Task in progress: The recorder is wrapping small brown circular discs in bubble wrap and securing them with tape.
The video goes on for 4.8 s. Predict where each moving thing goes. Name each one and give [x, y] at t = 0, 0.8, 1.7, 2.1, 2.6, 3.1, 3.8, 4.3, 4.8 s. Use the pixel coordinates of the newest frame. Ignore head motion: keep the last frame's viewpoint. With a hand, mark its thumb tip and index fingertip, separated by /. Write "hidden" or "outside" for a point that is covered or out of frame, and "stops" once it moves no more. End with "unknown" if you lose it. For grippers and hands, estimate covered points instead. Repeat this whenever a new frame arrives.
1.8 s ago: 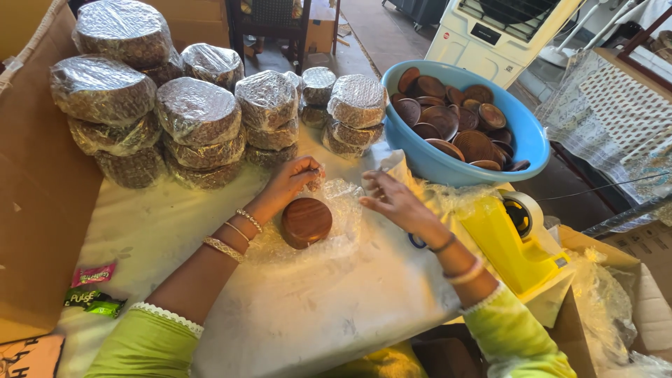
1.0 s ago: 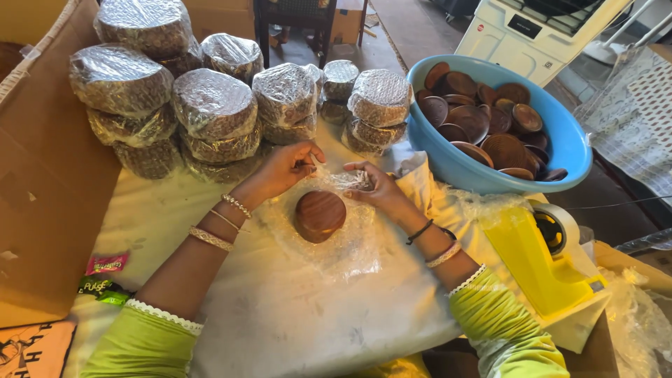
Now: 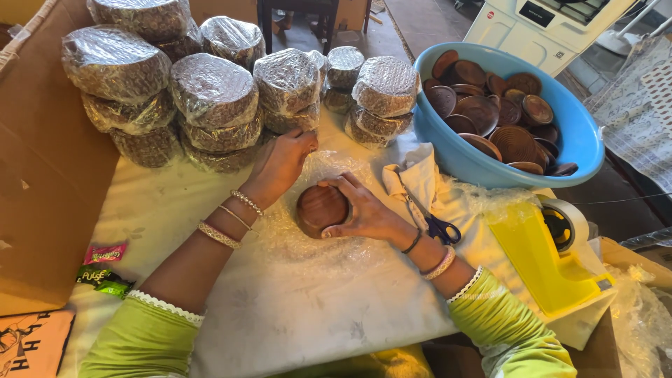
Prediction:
round brown wooden disc: [321, 210] [320, 213] [321, 214] [323, 218] stops
left hand: [307, 150]/[312, 147] [328, 190]/[335, 186] [323, 205]/[339, 191] [316, 214]/[337, 205] [321, 215]/[334, 184] [321, 218]/[325, 212] [313, 219]/[307, 215] [310, 221]/[326, 213] [314, 221]/[331, 194]
right hand: [324, 238]/[321, 185] [330, 203]/[349, 158] [348, 190]/[352, 169] [360, 181]/[358, 177] [339, 191]/[336, 174] [358, 175]/[357, 169] [375, 229]/[350, 195] [345, 207]/[344, 202] [347, 210]/[349, 192]

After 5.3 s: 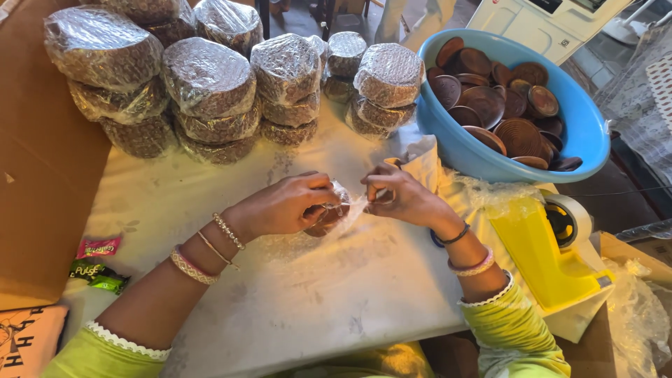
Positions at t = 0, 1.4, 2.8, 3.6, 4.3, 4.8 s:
round brown wooden disc: [327, 214] [323, 216] [321, 208] [325, 195] [325, 191] [323, 197]
clear bubble wrap sheet: [329, 215] [321, 218] [308, 208] [313, 193] [315, 191] [315, 199]
left hand: [319, 212]/[338, 205] [312, 216]/[337, 210] [264, 186]/[264, 177] [298, 160]/[299, 159] [303, 172]/[306, 167] [291, 183]/[296, 170]
right hand: [369, 211]/[373, 202] [340, 203]/[338, 181] [333, 207]/[323, 200] [327, 193]/[320, 171] [330, 188]/[322, 165] [328, 190]/[314, 175]

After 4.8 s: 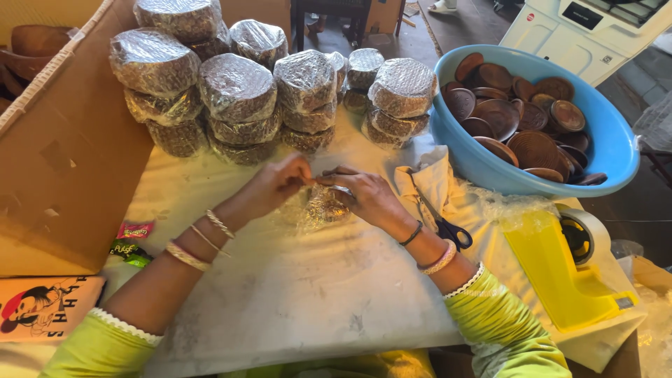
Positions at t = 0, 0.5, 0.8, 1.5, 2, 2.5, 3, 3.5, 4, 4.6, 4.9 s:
clear bubble wrap sheet: [322, 203] [318, 202] [321, 202] [319, 205] [314, 203] [325, 199] [328, 201] [326, 201] [330, 201] [339, 202] [339, 203]
left hand: [302, 187]/[307, 175] [280, 213]/[304, 175] [272, 176]/[287, 169] [318, 190]/[306, 182] [289, 206]/[293, 188] [318, 172]/[316, 161] [320, 153]/[326, 154] [311, 189]/[312, 180] [301, 188]/[313, 171] [321, 195]/[324, 183] [327, 195]/[323, 183]
right hand: [334, 195]/[322, 180] [337, 193]/[321, 182] [336, 193]/[321, 183] [323, 191]/[320, 182] [327, 192]/[314, 180] [326, 190]/[326, 169] [327, 198]/[330, 177] [332, 195]/[336, 188] stops

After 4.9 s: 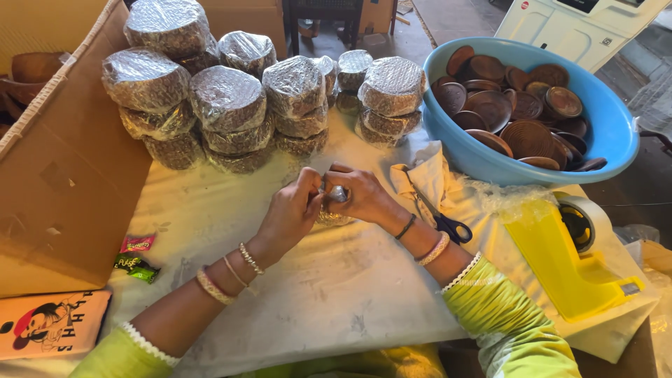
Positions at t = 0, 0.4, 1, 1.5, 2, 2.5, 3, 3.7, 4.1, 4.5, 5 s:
left hand: [320, 197]/[315, 184] [307, 216]/[323, 186] [307, 237]/[318, 204] [315, 199]/[309, 185] [316, 202]/[312, 187] [316, 211]/[323, 190] [324, 214]/[325, 197] [326, 214]/[329, 195] [329, 219]/[331, 198] [332, 221]/[334, 198] [333, 220]/[334, 189]
right hand: [327, 203]/[331, 190] [326, 200]/[332, 191] [321, 194]/[335, 191] [321, 196]/[332, 189] [325, 194]/[328, 180] [333, 190]/[331, 183] [342, 195]/[328, 187] stops

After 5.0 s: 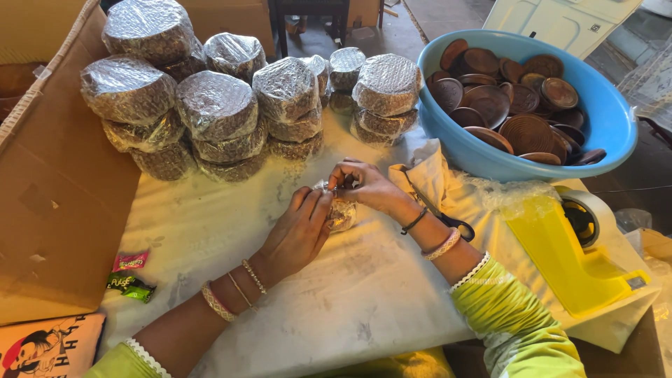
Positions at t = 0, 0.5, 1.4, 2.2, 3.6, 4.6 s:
crumpled bubble wrap scrap: [508, 195] [508, 195] [508, 195] [508, 195] [508, 195] [460, 187]
right hand: [334, 199]/[334, 190] [344, 184]/[336, 176] [382, 181]/[382, 169] [605, 246]/[607, 252] [635, 271]/[648, 268] [473, 203]/[472, 190]

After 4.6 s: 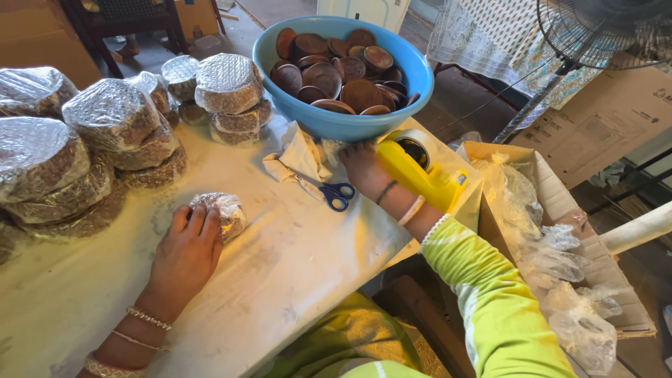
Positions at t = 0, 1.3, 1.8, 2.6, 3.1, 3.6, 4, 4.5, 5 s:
strip of clear tape: hidden hidden [446, 162] [460, 171] [465, 187] [456, 215] [379, 211] [211, 195] [216, 196]
right hand: [351, 165]/[346, 154] [431, 192]/[460, 163] [443, 170]/[450, 168] [471, 172]/[473, 162] [473, 184]/[471, 182] [455, 213]/[455, 217] [380, 215]/[383, 213] [219, 198]/[219, 189] [221, 203]/[218, 198]

